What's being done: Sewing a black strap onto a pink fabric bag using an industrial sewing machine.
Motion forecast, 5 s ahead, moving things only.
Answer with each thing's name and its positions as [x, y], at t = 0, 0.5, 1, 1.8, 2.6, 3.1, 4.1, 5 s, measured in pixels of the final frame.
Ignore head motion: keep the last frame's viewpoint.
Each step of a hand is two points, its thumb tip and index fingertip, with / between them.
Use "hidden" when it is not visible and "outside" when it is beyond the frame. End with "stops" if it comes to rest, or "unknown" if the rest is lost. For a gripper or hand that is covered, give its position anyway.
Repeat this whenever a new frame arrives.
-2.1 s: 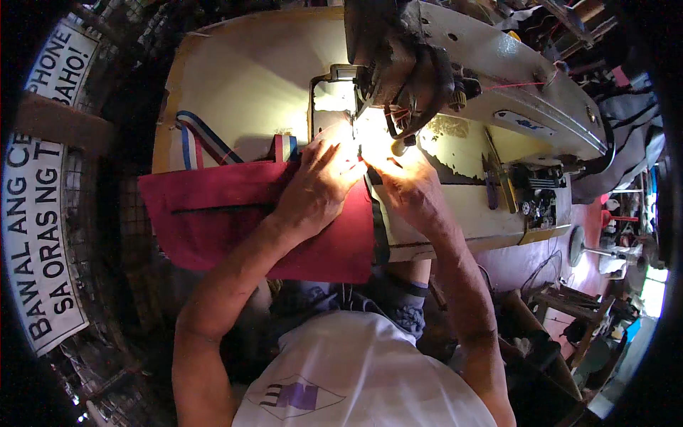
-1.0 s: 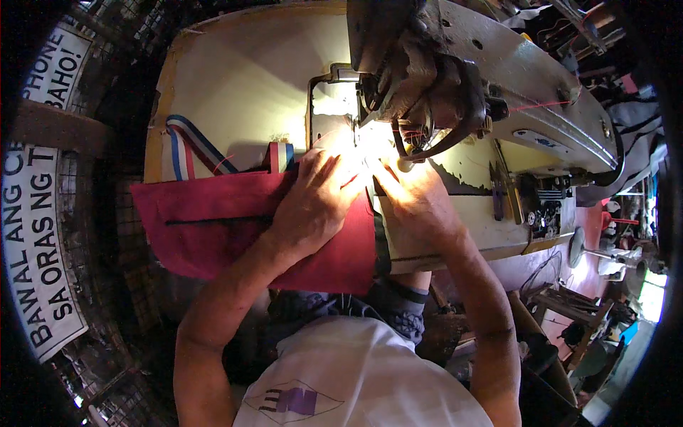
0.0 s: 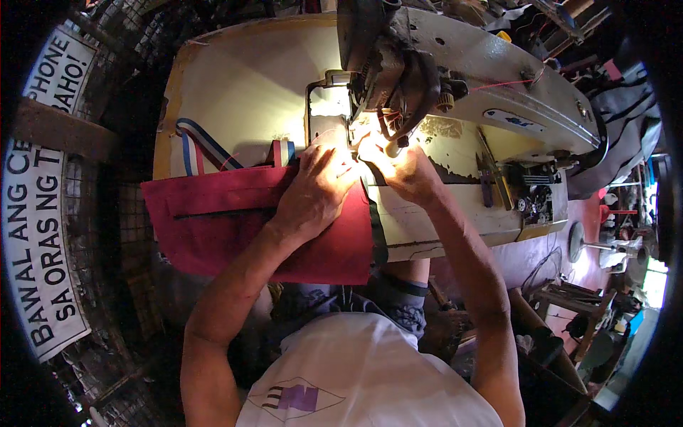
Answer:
pink fabric bag: [259, 223] [258, 223] [259, 223] [259, 223] [262, 222] [262, 221] [263, 223] [258, 201]
black strap: [375, 217] [375, 218] [376, 219] [376, 218] [375, 222] [358, 190] hidden hidden
left hand: [348, 190]/[361, 168] [349, 188]/[361, 167] [349, 189]/[359, 168] [351, 187]/[361, 165] [344, 188]/[357, 164] [343, 188]/[356, 167] [346, 189]/[357, 166] [341, 162]/[349, 143]
right hand: [367, 154]/[363, 150] [363, 158]/[361, 146] [364, 152]/[363, 142] [380, 167]/[386, 159] [385, 186]/[379, 168] [363, 197]/[365, 182] [363, 209]/[360, 183] [358, 182]/[353, 157]

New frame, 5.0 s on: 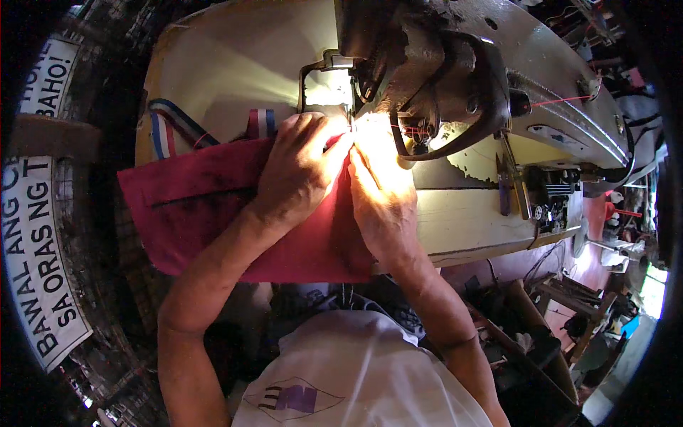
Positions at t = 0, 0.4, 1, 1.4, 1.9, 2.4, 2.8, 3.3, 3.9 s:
right hand: [361, 184]/[355, 155] [360, 185]/[355, 154] [358, 183]/[353, 150] [359, 181]/[356, 149] [353, 178]/[353, 150] [357, 171]/[364, 147] [359, 175]/[357, 157] [544, 245]/[557, 250] [544, 237]/[540, 220]

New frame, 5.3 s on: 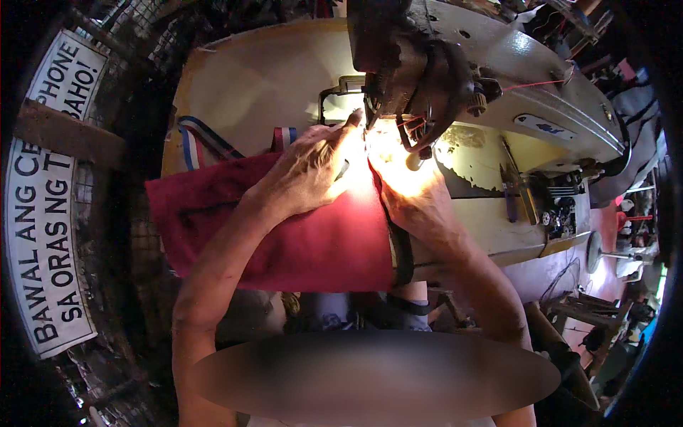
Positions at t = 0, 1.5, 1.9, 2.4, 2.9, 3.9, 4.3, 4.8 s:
black strap: [397, 235] [399, 242] [400, 245] [402, 245] [396, 220] stops
left hand: [355, 169]/[364, 125] [356, 171]/[364, 154] [357, 168]/[365, 156] [360, 163]/[366, 154] [355, 171]/[372, 154] [353, 165]/[365, 155] [352, 165]/[364, 156] [354, 172]/[363, 165]
right hand: [393, 179]/[377, 152] [389, 184]/[380, 169] [391, 178]/[381, 165] [389, 178]/[379, 164] [423, 193]/[419, 179] [541, 206]/[559, 192] [541, 210]/[549, 194] [542, 209]/[549, 193]

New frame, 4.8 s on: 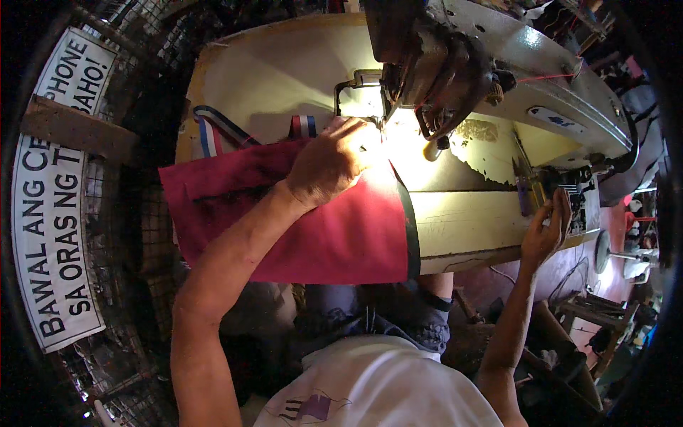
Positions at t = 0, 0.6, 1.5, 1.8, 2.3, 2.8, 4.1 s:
black strap: [410, 218] [410, 218] [395, 184] [400, 192] [413, 187] [401, 195] [400, 212]
left hand: [370, 163]/[379, 157] [371, 165]/[383, 155] [371, 170]/[379, 152] [370, 173]/[373, 161] [376, 177]/[392, 158] [372, 177]/[397, 161] [380, 241]/[380, 207]
right hand: [553, 204]/[560, 188] [554, 203]/[568, 187] [398, 195]/[400, 183] [404, 200]/[410, 183] [424, 202]/[426, 190] [414, 217]/[409, 195] [404, 208]/[402, 195]

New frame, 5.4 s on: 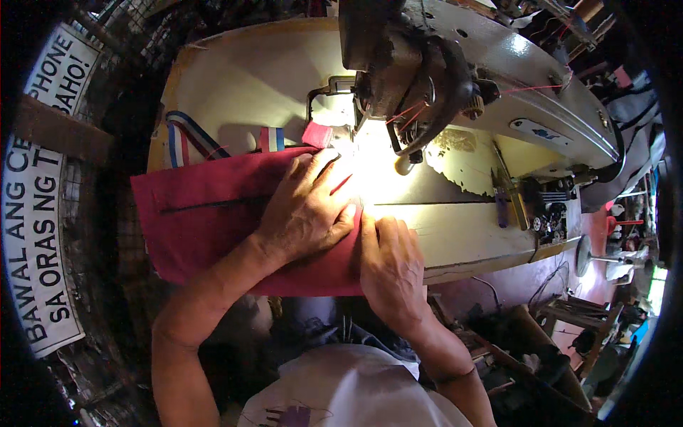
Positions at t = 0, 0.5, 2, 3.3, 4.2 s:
pink fabric bag: [251, 223] [249, 221] [248, 220] [250, 217] [249, 206]
left hand: [352, 204]/[354, 179] [359, 206]/[356, 184] [355, 204]/[347, 192] [355, 193]/[357, 169] [353, 175]/[354, 157]
right hand: [372, 250]/[369, 220] [369, 250]/[370, 233] [369, 253]/[370, 235] [370, 239]/[366, 206] [366, 217]/[361, 191]

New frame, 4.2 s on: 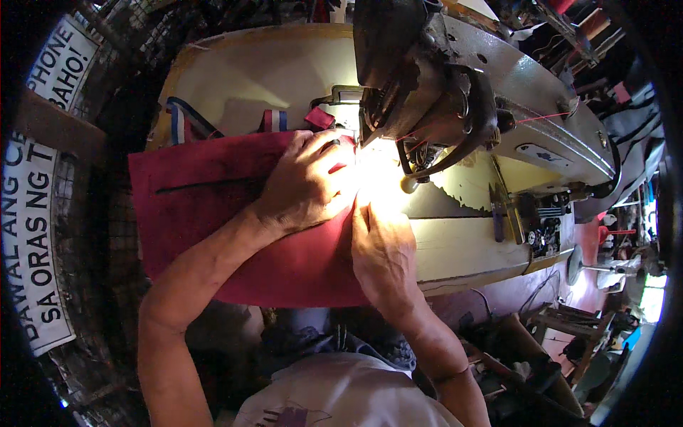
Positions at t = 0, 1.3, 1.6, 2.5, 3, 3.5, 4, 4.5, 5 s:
pink fabric bag: [248, 216] [255, 229] [253, 232] [252, 228] [251, 229] [252, 224] [253, 233] [251, 231] [248, 227]
black strap: hidden [371, 262] [381, 268] [379, 242] [376, 239] [375, 234] [376, 248] [370, 250] [368, 242]
left hand: [354, 187]/[355, 169] [341, 251]/[346, 226] [342, 255]/[347, 231] [356, 299]/[357, 252] [358, 303]/[358, 259] [351, 296]/[360, 265] [341, 298]/[360, 271] [341, 299]/[359, 273] [343, 256]/[354, 238]
right hand: [365, 230]/[361, 203] [368, 305]/[386, 297] [386, 309]/[402, 297] [388, 261]/[394, 251] [386, 275]/[391, 250] [380, 278]/[384, 255] [383, 270]/[379, 250] [378, 274]/[376, 251] [362, 291]/[373, 259]

